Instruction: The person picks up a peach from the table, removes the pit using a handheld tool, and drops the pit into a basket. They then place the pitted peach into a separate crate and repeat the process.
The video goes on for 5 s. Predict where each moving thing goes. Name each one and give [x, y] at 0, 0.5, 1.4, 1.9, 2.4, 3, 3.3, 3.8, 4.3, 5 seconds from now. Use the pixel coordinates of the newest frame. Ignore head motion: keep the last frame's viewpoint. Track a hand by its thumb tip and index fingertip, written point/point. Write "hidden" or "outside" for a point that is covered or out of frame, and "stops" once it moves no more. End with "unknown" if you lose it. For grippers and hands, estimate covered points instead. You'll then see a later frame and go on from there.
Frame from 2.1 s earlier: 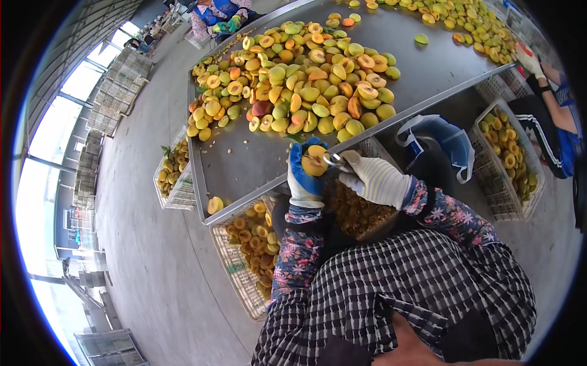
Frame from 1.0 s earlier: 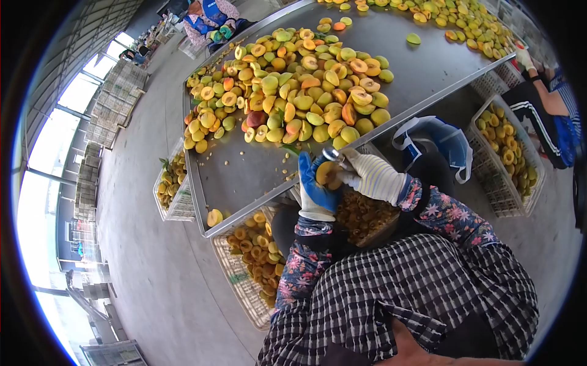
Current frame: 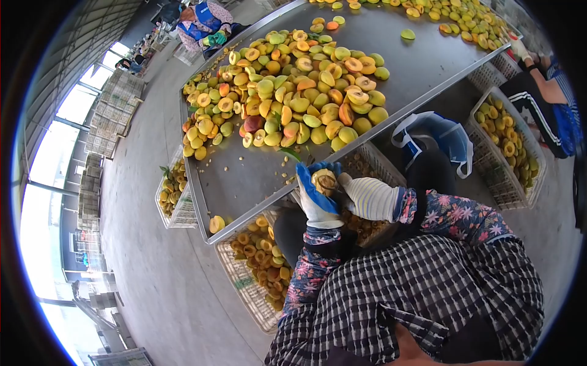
metal pitting tool: [335, 189] [333, 185] [339, 192] [351, 205] [366, 206] [364, 210] [354, 189] [339, 163] [321, 180] [339, 188]
yellow-green peach half: [303, 134] [303, 134] [303, 134] [303, 134] [303, 134] [306, 145] [294, 146] [318, 176] [329, 184] [340, 189]
left hand: [298, 169]/[318, 167] [295, 168]/[313, 160] [320, 158]/[334, 175] [308, 165]/[317, 169] [275, 171]/[266, 164] [308, 152]/[299, 134] [296, 149]/[290, 132] [297, 168]/[314, 159] [304, 167]/[329, 158] [321, 173]/[345, 170]
right hand: [344, 200]/[344, 181] [340, 195]/[342, 181] [338, 202]/[342, 211] [363, 213]/[362, 206] [386, 213]/[363, 200] [377, 218]/[365, 199] [362, 202]/[358, 184] [341, 182]/[338, 161] [334, 191]/[325, 179] [350, 199]/[344, 185]

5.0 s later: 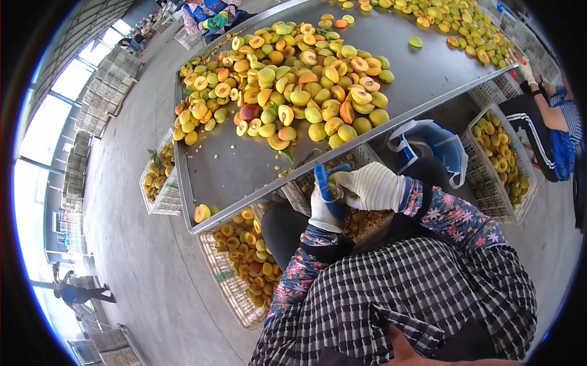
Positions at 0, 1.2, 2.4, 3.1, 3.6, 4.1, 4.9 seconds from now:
metal pitting tool: [338, 186] [340, 186] [338, 192] [358, 199] [363, 198] [352, 186] [359, 178]
golden peach half: [278, 142] [278, 142] [278, 142] [278, 142] [285, 144] [301, 146] [305, 136]
left hand: [319, 169]/[343, 168] [307, 162]/[328, 158] [303, 159]/[321, 164] [262, 153]/[257, 152] [282, 135]/[277, 132] [249, 142]/[250, 136] [297, 127]/[307, 125]
right hand: [348, 198]/[342, 183] [348, 196]/[350, 181] [341, 200]/[341, 215] [374, 209]/[358, 190] [370, 207]/[367, 191] [359, 202]/[360, 187] [361, 196]/[360, 179]

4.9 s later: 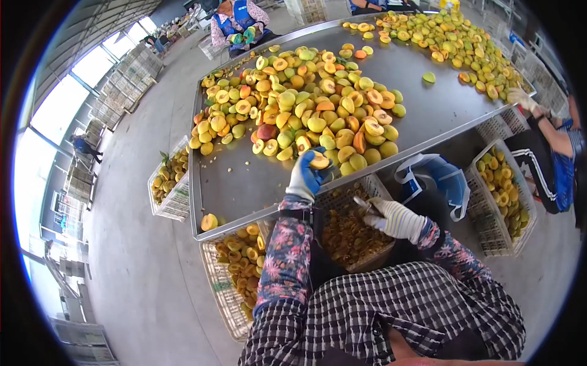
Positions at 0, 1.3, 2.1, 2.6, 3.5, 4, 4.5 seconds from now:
metal pitting tool: [365, 205] [345, 195] [369, 226] [357, 221] [356, 218] [352, 225] [355, 229]
golden peach half: [318, 161] [336, 185] hidden hidden hidden hidden hidden
green leaf: [315, 169] [315, 169] [315, 169] [311, 171] [306, 174] [353, 164] [357, 170]
left hand: [313, 152]/[322, 151] [318, 167]/[335, 169] [258, 231]/[251, 226] [313, 155]/[296, 134] [298, 171]/[297, 165] [348, 177]/[335, 172] [340, 192]/[343, 176]
right hand: [366, 221]/[366, 206] [350, 196]/[346, 217] [374, 236]/[378, 229] [362, 232]/[363, 219] [359, 229]/[363, 221] [358, 236]/[359, 225] [362, 240]/[359, 229]

